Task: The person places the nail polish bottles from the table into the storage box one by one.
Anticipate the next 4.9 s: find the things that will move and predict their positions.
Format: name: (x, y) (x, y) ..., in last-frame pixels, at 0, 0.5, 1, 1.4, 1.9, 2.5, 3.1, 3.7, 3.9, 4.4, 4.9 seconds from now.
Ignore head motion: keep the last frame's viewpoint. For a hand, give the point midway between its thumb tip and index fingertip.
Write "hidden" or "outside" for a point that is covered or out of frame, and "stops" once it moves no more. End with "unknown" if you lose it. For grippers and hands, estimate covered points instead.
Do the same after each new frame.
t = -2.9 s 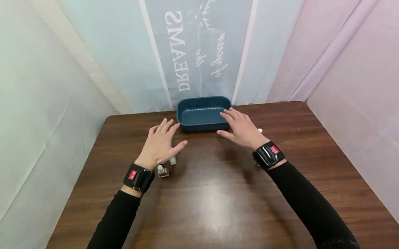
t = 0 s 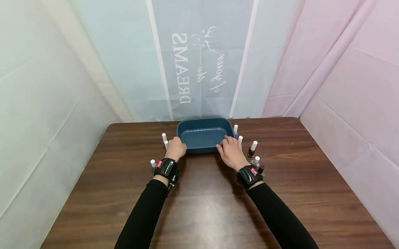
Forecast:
teal plastic storage box: (205, 136) (207, 143) (208, 153) (209, 162) (207, 175) (207, 189) (207, 190) stops
left hand: (184, 146) (184, 156) (183, 163) (179, 170) (174, 184) (172, 200) (171, 199) (171, 200) stops
right hand: (223, 147) (225, 156) (228, 170) (227, 183) (226, 200) (225, 216) (225, 215) (253, 194) (265, 186) (271, 170) (265, 169)

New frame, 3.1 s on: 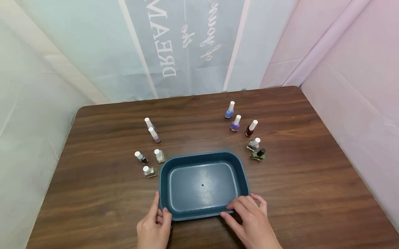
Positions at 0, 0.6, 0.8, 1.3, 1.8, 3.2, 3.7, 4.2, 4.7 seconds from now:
right hand: (228, 217) (261, 192) (274, 181) (279, 159) (270, 155) (263, 156) stops

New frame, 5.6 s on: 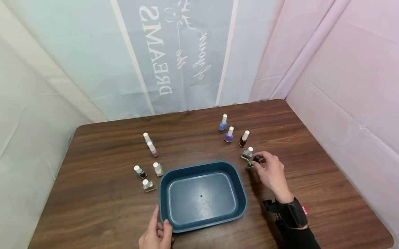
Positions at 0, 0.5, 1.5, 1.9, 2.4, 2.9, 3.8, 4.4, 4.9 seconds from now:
green nail polish bottle with black cap: (254, 161) (253, 158) (237, 155) (225, 157) (209, 161) (194, 168) (177, 178) (172, 183) (169, 185)
right hand: (258, 160) (257, 158) (241, 153) (228, 155) (211, 159) (195, 166) (178, 178) (174, 182) (171, 184)

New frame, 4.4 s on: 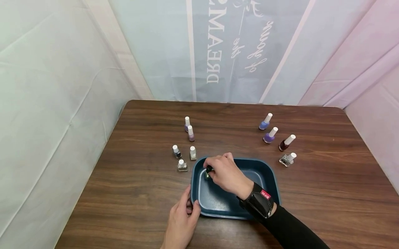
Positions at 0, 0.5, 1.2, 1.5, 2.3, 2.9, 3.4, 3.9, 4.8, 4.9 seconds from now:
right hand: (210, 172) (206, 172) (204, 173) (203, 173) (204, 172) (206, 172) (208, 170) (226, 160) (276, 149) (279, 148)

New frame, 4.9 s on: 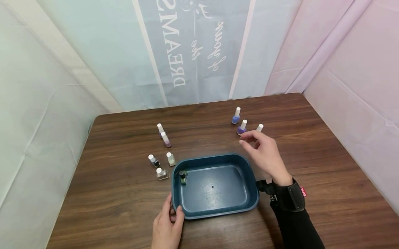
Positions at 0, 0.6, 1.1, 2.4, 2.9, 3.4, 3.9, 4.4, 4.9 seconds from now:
right hand: (245, 140) (269, 137) (271, 140) (266, 145) stops

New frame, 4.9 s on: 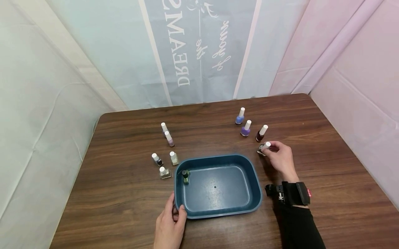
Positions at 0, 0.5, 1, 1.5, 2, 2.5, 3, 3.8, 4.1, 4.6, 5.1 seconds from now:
clear glitter nail polish bottle with white cap: (264, 148) (264, 148) (264, 148) (263, 146) (262, 145) (260, 144) (258, 142) (252, 144) (250, 144) (243, 147) (237, 149)
right hand: (269, 148) (270, 147) (270, 145) (269, 144) (268, 142) (266, 141) (264, 140) (257, 142) (256, 143) (248, 145) (241, 148)

